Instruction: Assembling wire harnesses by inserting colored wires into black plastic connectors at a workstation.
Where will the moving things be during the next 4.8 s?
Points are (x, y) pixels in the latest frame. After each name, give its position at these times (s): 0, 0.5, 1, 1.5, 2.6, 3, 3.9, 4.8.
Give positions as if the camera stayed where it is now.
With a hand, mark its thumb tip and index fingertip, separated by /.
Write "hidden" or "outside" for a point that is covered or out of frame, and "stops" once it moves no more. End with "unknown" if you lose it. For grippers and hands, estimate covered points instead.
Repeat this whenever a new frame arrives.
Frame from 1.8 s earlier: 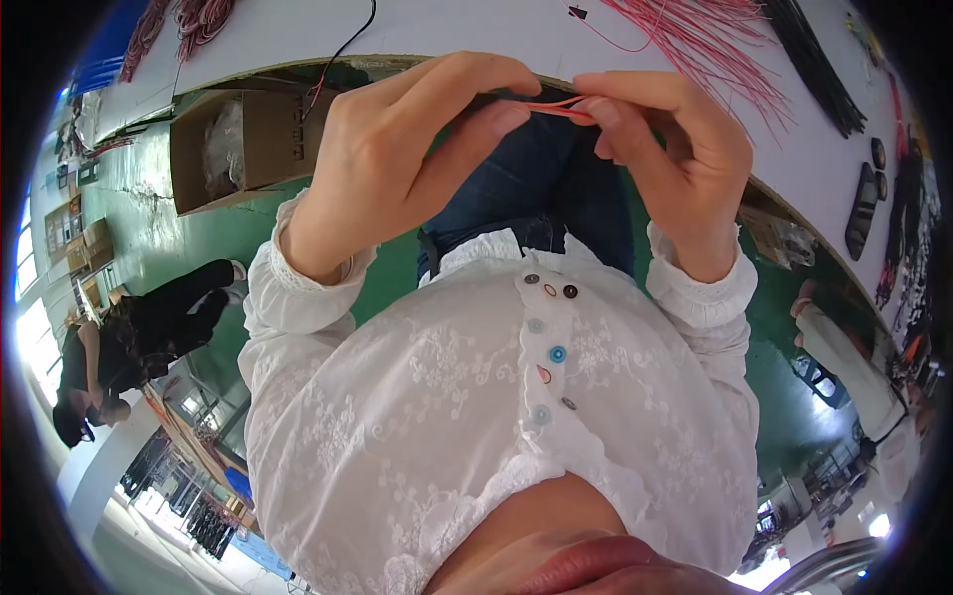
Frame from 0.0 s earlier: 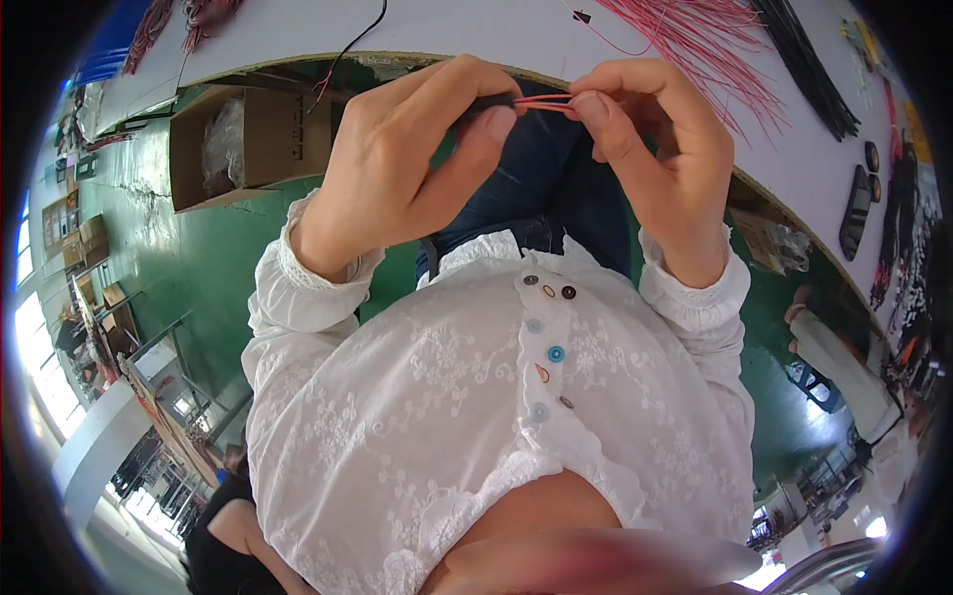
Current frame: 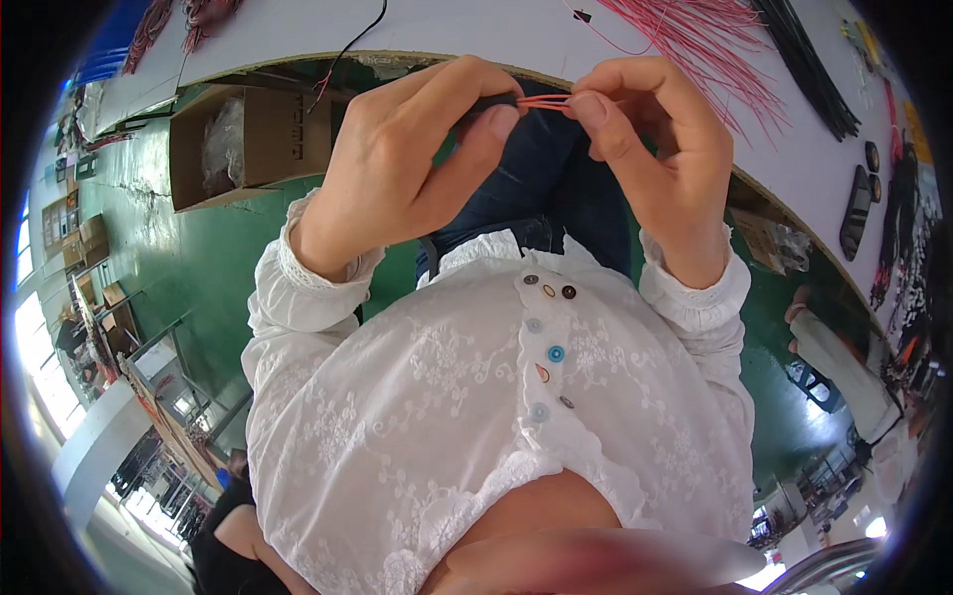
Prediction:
black-sleeved wire harness: (503, 103) (507, 93) (503, 90) (500, 103) (526, 32) (364, 121) (446, 153) (461, 137)
left hand: (509, 121)/(512, 98) (506, 112)/(514, 92) (495, 107)/(510, 82) (498, 121)/(504, 97) (459, 70)/(492, 36) (274, 21)/(331, 5) (336, 80)/(373, 63) (371, 76)/(402, 65)
right hand: (578, 110)/(581, 91) (564, 112)/(559, 89) (574, 101)/(573, 95) (559, 122)/(556, 97) (623, 64)/(612, 35) (783, 86)/(777, 58) (650, 151)/(633, 130) (685, 150)/(665, 131)

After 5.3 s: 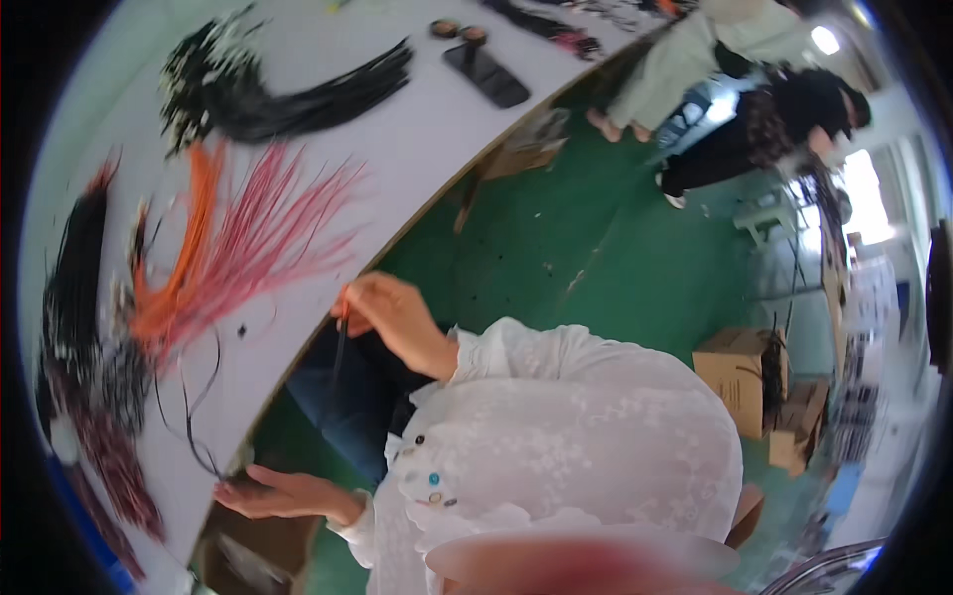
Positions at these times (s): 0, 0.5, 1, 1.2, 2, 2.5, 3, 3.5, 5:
black-sleeved wire harness: (220, 479) (273, 395) (283, 396) (282, 398) (371, 328) (352, 354) (278, 377) (185, 358) hidden
left hand: (255, 455)/(227, 458) (379, 306)/(360, 272) (401, 302)/(393, 273) (401, 304)/(392, 275) (360, 357)/(341, 371) (330, 385)/(308, 403) (259, 408)/(231, 420) (171, 403)/(147, 408) outside
right hand: (354, 288)/(343, 297) (388, 254)/(370, 259) (413, 245)/(391, 251) (416, 246)/(390, 255) (499, 147)/(491, 149) (541, 139)/(534, 131) (511, 110)/(515, 108) (415, 56)/(398, 56) (209, 530)/(129, 482)

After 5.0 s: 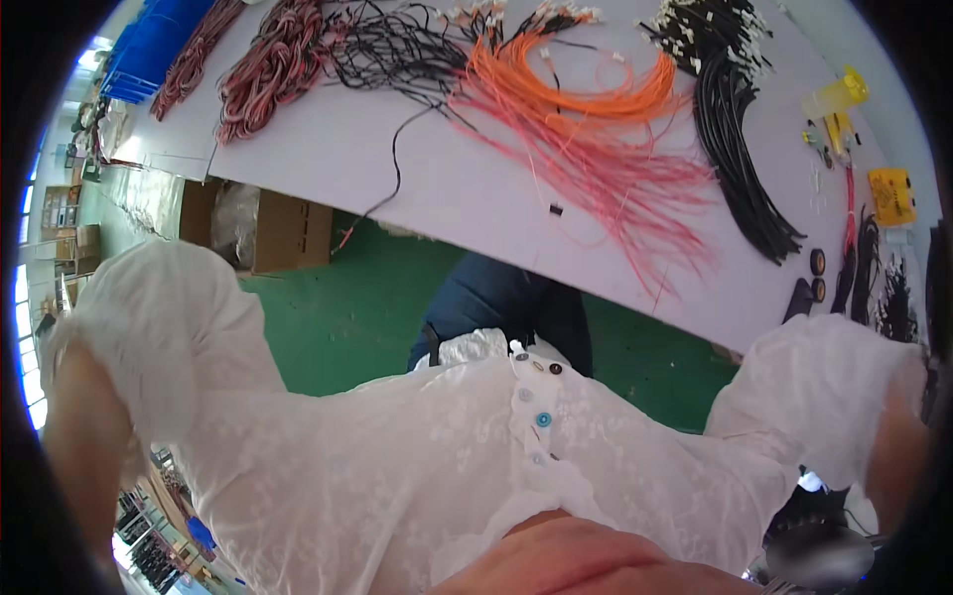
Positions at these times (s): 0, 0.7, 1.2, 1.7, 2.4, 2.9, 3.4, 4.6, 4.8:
pink wire with black end: (396, 141) (396, 141) (396, 141) (396, 141) (454, 312) (542, 344) (566, 364) (573, 392) (562, 387)
left hand: (441, 585)/(519, 577) outside (196, 537)/(191, 554) (397, 175)/(380, 158) (339, 352)/(352, 360) (369, 337)/(373, 343) (402, 320)/(401, 322) (621, 351)/(624, 351) (608, 347)/(618, 338)
right hand: (675, 536)/(683, 474) outside (785, 571)/(796, 555) (579, 270)/(571, 259) (576, 253)/(554, 250) (681, 337)/(667, 331) (692, 356)/(675, 354) (620, 364)/(614, 357) (619, 364)/(613, 358)

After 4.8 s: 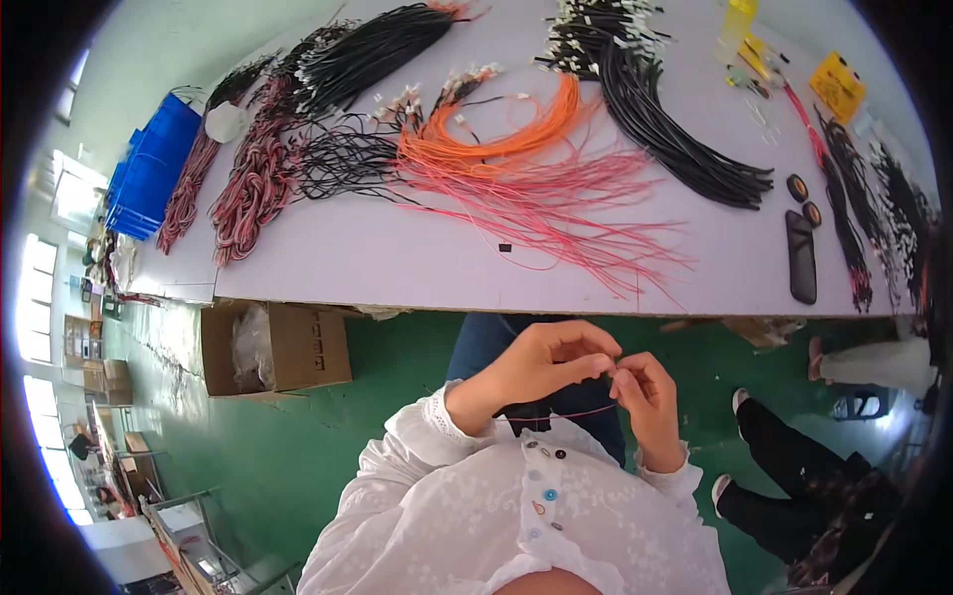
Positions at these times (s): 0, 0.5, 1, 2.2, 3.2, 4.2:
pink wire with black end: (566, 415) (528, 411) (534, 388) hidden (515, 338) (464, 331)
orange wire with white connector: hidden hidden hidden (507, 361) (537, 378) (556, 363)
left hand: (595, 356)/(605, 344) (424, 139)/(428, 130) (447, 112)/(459, 107) (477, 387)/(464, 384) (478, 396)/(481, 380) (562, 326)/(574, 306)
right hand: (620, 373)/(613, 370) (632, 352)/(625, 356) (622, 343)/(614, 346) (546, 283)/(534, 289) (603, 288)/(597, 287) (576, 331)/(576, 324)

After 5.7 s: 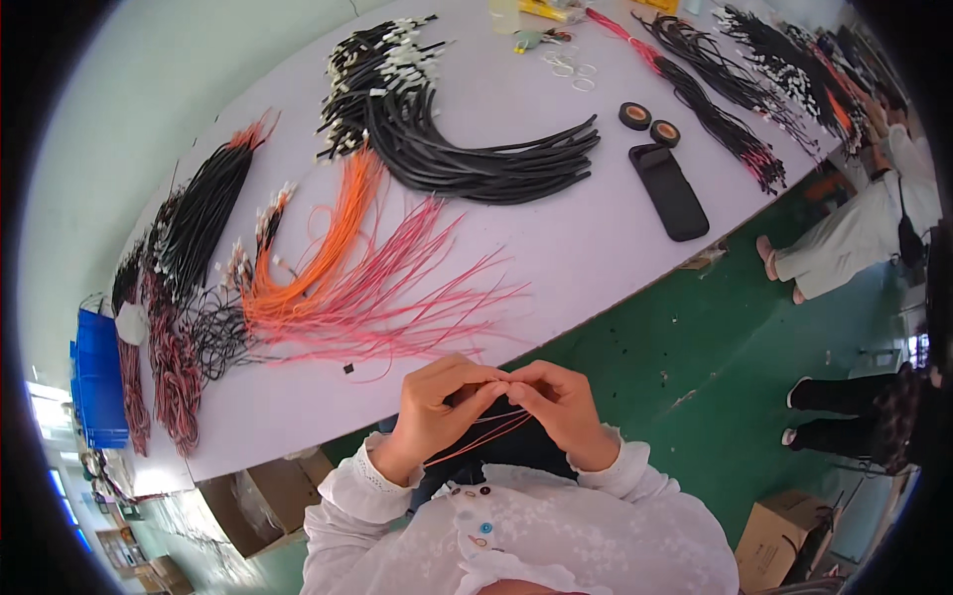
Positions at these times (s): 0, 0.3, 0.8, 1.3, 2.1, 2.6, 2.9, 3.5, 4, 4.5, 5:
pink wire with black end: (491, 418) (485, 404) (491, 414) (359, 489) (325, 509) (329, 509) (348, 509) (336, 517) (324, 513) (346, 489) (342, 501)
orange wire with white connector: (484, 439) (530, 426) (541, 437) (412, 488) (350, 509) (349, 519) (350, 528) (352, 537) (364, 511) (374, 490) (338, 513)
black sleeve tube: hidden hidden (502, 122) (308, 499) (307, 526) (311, 533) (314, 538) (322, 544) (319, 531) (316, 519) (315, 527)
left hand: (496, 385)/(499, 378) (534, 245)/(542, 228) (490, 157)/(491, 135) (300, 506)/(298, 486) (311, 533)/(301, 517) (315, 539)/(302, 525) (315, 543)/(302, 530) (322, 549)/(312, 536) (349, 526)/(349, 519) (320, 501)/(314, 495) (314, 528)/(306, 516)
right hand: (505, 396)/(499, 390) (572, 351)/(566, 345) (590, 344)/(580, 344) (410, 465)/(402, 460) (367, 500)/(353, 503) (376, 509)/(347, 520) (378, 513)/(347, 535) (376, 526)/(348, 538) (330, 526)/(301, 456) (357, 479)/(342, 465) (361, 494)/(351, 488)

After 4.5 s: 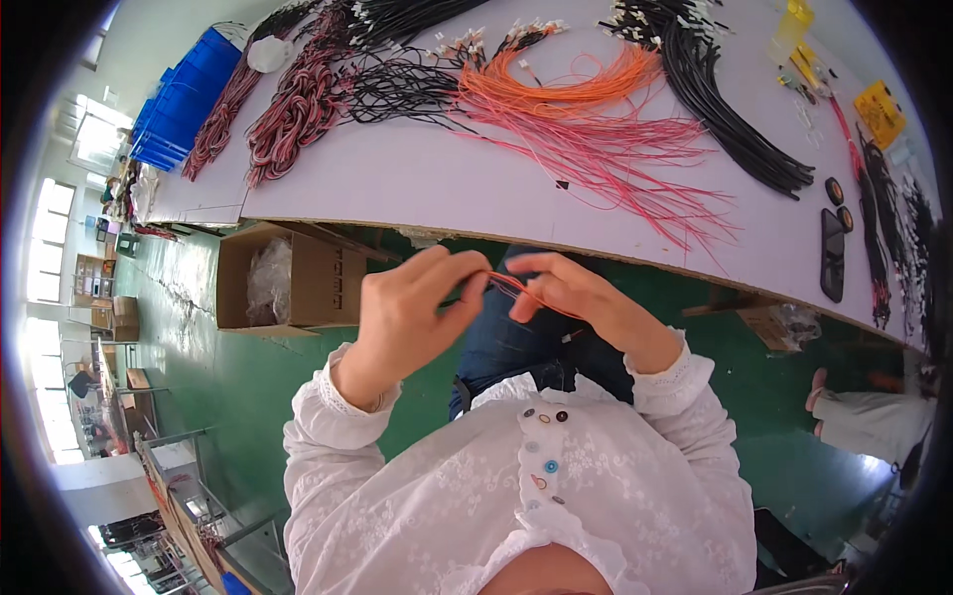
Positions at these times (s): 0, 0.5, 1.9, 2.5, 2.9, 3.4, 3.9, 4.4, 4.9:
pink wire with black end: (509, 286) (543, 284) (543, 284) (549, 278) (481, 222) (424, 177) (387, 151) (397, 209) (412, 282)
orange wire with white connector: (543, 303) (520, 298) (534, 287) (546, 282) (448, 242) (366, 210) (317, 192) (529, 321) (537, 299)
black sleeve tube: (454, 297) (462, 302) (508, 289) (527, 283) (555, 263) (510, 232) (370, 352) (494, 348) (462, 329)
left hand: (475, 279)/(487, 265) (454, 304)/(469, 281) (491, 287)/(509, 272) (510, 283)/(530, 266) (511, 273)/(525, 257) (491, 259)/(499, 244) (310, 305)/(331, 294) (468, 342)/(457, 314) (519, 328)/(530, 316)
right hand: (550, 277)/(515, 261) (582, 286)/(577, 274) (583, 286)/(583, 279) (581, 282)/(584, 274) (592, 266)/(588, 254) (587, 229)/(583, 206) (517, 326)/(497, 317) (514, 337)/(510, 328) (546, 301)/(536, 291)

